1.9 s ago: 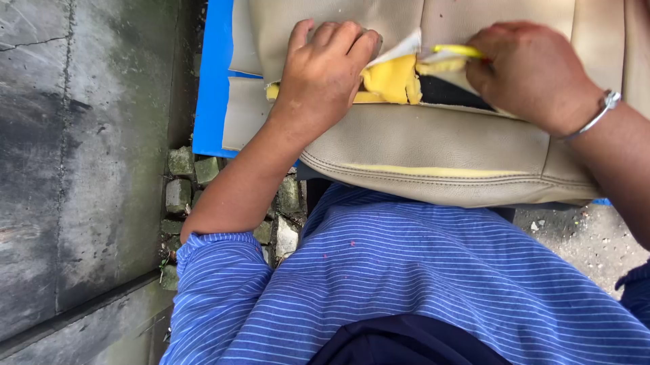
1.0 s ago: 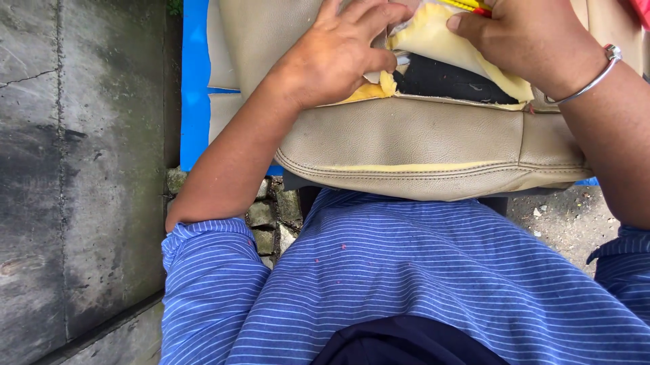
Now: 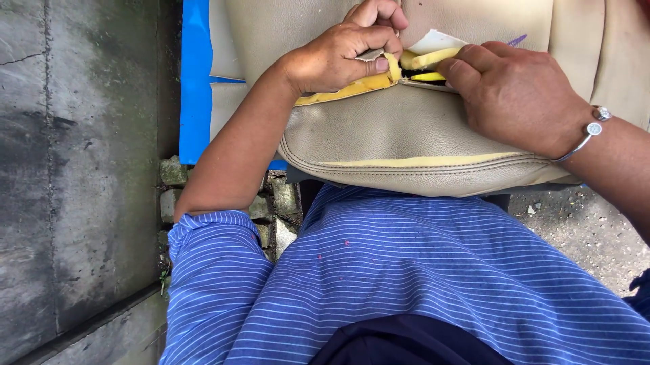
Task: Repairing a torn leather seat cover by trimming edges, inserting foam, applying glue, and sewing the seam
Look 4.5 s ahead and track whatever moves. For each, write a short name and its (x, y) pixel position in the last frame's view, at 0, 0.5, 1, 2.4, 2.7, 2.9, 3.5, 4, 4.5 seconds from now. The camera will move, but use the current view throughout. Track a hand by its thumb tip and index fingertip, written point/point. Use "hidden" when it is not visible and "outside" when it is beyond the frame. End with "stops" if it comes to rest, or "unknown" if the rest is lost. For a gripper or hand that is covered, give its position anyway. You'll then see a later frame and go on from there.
beige leather seat cover: (421, 61) (420, 58) (416, 60) (458, 38) (457, 36) (446, 41) (429, 55) (410, 60) (405, 51)
yellow utility knife with red slider: (432, 76) (415, 80) (461, 12) hidden hidden hidden hidden hidden hidden
small yellow craft knife: hidden hidden hidden hidden outside outside (490, 57) (498, 65) (276, 93)
left hand: (390, 65)/(393, 63) (388, 73)/(389, 67) (375, 83)/(379, 43) outside (360, 1)/outside (367, 59)/(374, 42) (347, 10)/(348, 2) (324, 106)/(322, 76) (309, 44)/(306, 36)
right hand: (464, 83)/(443, 61) (447, 85)/(433, 69) (452, 83)/(486, 10) unknown

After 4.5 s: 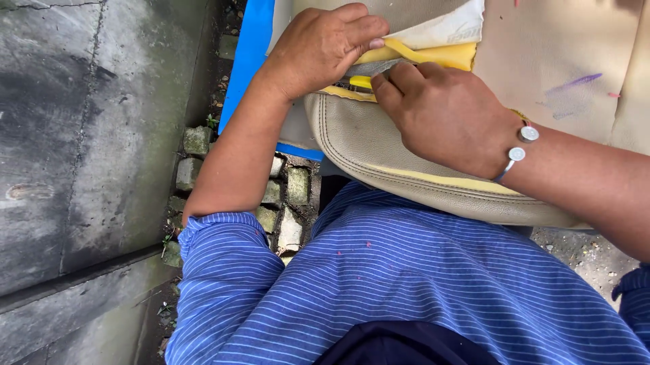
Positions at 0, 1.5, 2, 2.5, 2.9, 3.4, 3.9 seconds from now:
beige leather seat cover: (477, 66) (521, 50) (521, 50) (497, 62) (507, 55) (514, 44) (518, 30)
small yellow craft knife: (364, 82) hidden outside stops
narrow red foam block: hidden hidden hidden (612, 141) (581, 193) (543, 151) (528, 133)
left hand: (379, 41)/(378, 33) (456, 149)/(479, 80) outside (470, 52)/(462, 53) (551, 21)/(539, 22) (535, 59)/(526, 57) (556, 79)/(597, 74)

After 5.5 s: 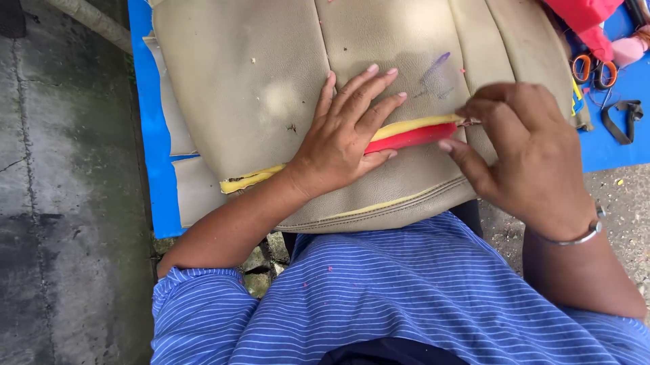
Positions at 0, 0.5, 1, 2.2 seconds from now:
beige leather seat cover: (350, 86) (356, 89) (357, 82) (337, 98)
narrow red foam block: (409, 137) (395, 144) (404, 141) (404, 141)
left hand: (393, 157)/(403, 99) (384, 129)/(384, 119) (405, 151)/(419, 94) (205, 28)/outside
right hand: (438, 144)/(451, 116) (411, 134)/(403, 115) unknown

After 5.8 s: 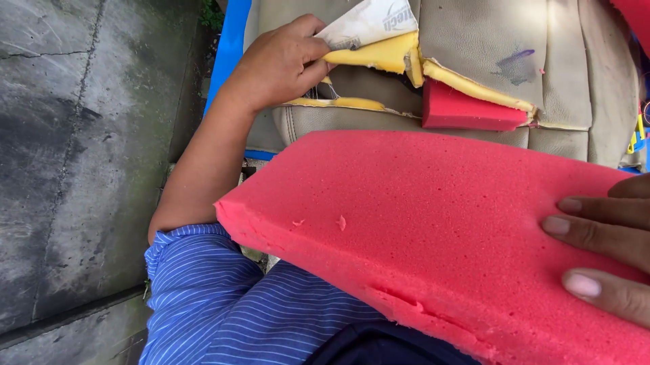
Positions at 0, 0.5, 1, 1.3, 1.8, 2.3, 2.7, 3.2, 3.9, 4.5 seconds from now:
beige leather seat cover: (442, 66) (450, 19) (439, 54) (433, 62) (424, 68) (423, 67) (403, 78) (405, 70) (399, 64) (401, 65)
yellow utility knife with red slider: hidden hidden outside outside outside outside (377, 80) (371, 85) (336, 92) (358, 87)
wide red foam block: (457, 238) (481, 155) (474, 5) (472, 20) stops
left hand: (330, 62)/(327, 62) (324, 42)/(329, 35) (334, 63)/(323, 63) (335, 67)/(334, 70) (327, 72)/(327, 69) (331, 65)/(321, 70) (338, 60)/(322, 63) (325, 61)/(312, 58) (317, 43)/(307, 43) (321, 46)/(315, 39)
right hand: (581, 283)/(553, 217) (543, 200)/(500, 191) (492, 56)/outside outside outside outside/(647, 185) (410, 110)/(411, 78) (416, 109)/(389, 90) (380, 114)/(352, 95) (418, 111)/(381, 88)

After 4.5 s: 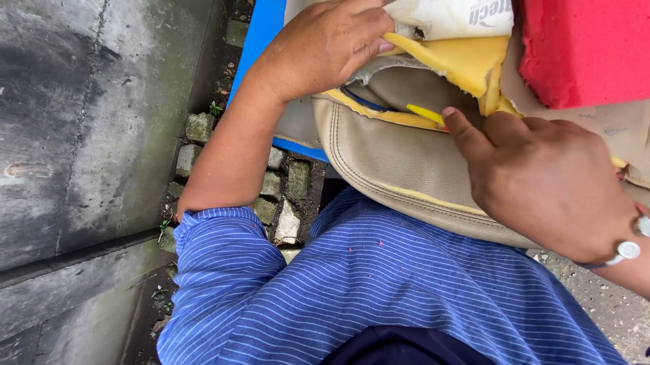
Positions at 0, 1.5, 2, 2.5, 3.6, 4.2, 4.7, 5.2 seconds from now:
beige leather seat cover: (487, 91) (485, 91) (491, 85) (487, 89) (485, 87) (482, 88) (484, 85) (523, 72)
yellow utility knife with red slider: (431, 116) (399, 89) (379, 102) (397, 93) (345, 87) (365, 97) (382, 114) (520, 111)
left hand: (389, 44)/(384, 35) (358, 37)/(370, 24) (344, 92)/(371, 31) (343, 60)/(352, 57) (319, 105)/(344, 20) (322, 110)/(345, 27) (322, 109)/(344, 23) (359, 85)/(361, 44)
right hand: (491, 146)/(452, 110) (443, 117)/(415, 89) (433, 131)/(396, 99) (444, 114)/(418, 84) (384, 118)/(361, 84) (402, 125)/(380, 93) (416, 139)/(397, 114) unknown

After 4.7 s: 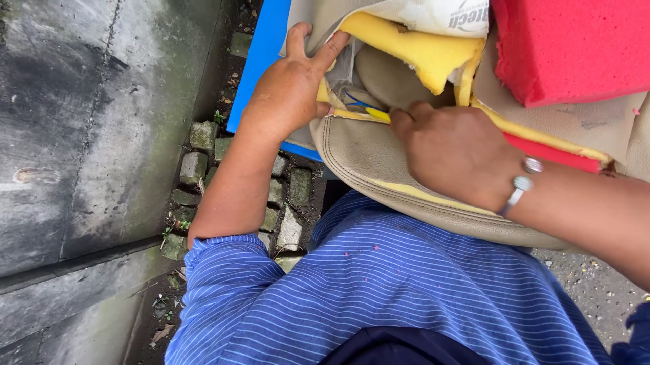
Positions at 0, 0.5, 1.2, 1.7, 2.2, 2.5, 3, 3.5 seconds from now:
beige leather seat cover: (477, 86) (513, 73) (494, 82) (520, 69) (532, 85) (526, 85) (530, 66) (522, 70)
yellow utility knife with red slider: (380, 116) (511, 109) outside outside hidden hidden hidden hidden
wide red foam block: (574, 46) (574, 46) (559, 28) (461, 189) (438, 136) (422, 126) (418, 95) (358, 90)
left hand: (323, 113)/(343, 31) (358, 88)/(359, 50) (355, 49)/(376, 35) (349, 19)/outside (385, 34)/(431, 13) (354, 22)/outside (373, 27)/(406, 10) (369, 43)/(400, 38)

